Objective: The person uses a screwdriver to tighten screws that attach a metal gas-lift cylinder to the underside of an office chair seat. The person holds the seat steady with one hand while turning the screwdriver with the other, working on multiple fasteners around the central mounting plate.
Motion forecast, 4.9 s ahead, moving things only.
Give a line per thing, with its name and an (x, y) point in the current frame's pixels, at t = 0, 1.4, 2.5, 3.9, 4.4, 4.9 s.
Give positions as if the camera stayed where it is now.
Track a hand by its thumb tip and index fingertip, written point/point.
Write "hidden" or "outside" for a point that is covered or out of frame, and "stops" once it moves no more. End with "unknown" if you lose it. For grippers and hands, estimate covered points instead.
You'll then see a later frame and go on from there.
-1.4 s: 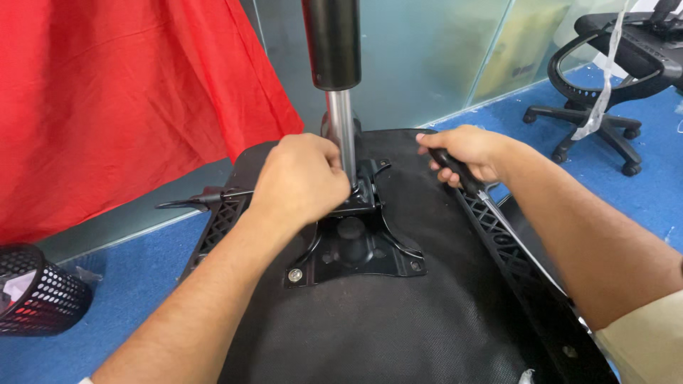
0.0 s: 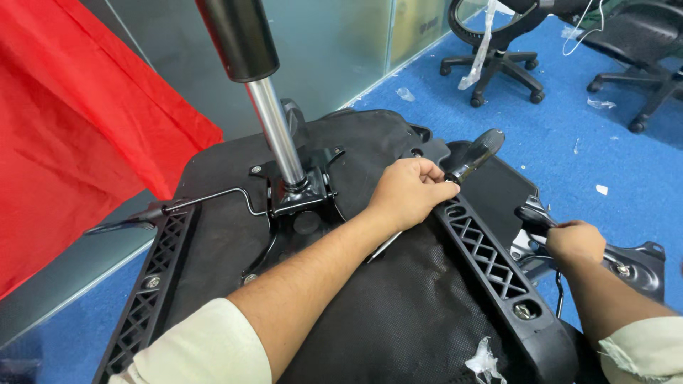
black-handled screwdriver: (446, 185) (447, 188) (330, 176) stops
small metal screw: hidden hidden (364, 240) hidden hidden (385, 206)
left hand: (454, 187)/(442, 190) (454, 193)/(442, 194) (335, 175)/(328, 175) stops
right hand: (555, 232)/(556, 229) (493, 138)/(492, 133) (368, 240)/(367, 232) (375, 254)/(371, 237) (369, 250)/(372, 243) (394, 195)/(380, 194)

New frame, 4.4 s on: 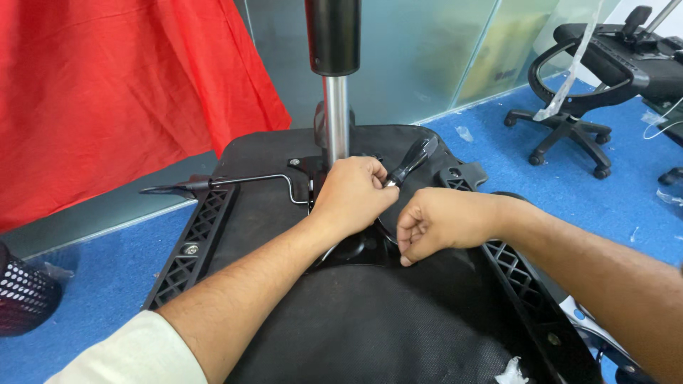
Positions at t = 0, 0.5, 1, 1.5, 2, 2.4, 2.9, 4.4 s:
black-handled screwdriver: (384, 189) (383, 188) (373, 221) (370, 226) (372, 226) (407, 214) (428, 215) (412, 213)
small metal screw: hidden (431, 229) (384, 149) (373, 162) (400, 130) (514, 192) hidden hidden
left hand: (391, 190)/(382, 186) (392, 189)/(383, 187) (380, 224)/(373, 222) (378, 230)/(372, 228) (382, 230)/(377, 230) (416, 219)/(409, 218) (436, 220)/(428, 219) (425, 214)/(416, 221)
right hand: (407, 266)/(411, 260) (443, 221)/(430, 216) (389, 137)/(386, 137) (377, 164)/(375, 157) (412, 115)/(406, 115) (522, 182)/(519, 179) (603, 306)/(597, 308) (486, 168)/(470, 142)

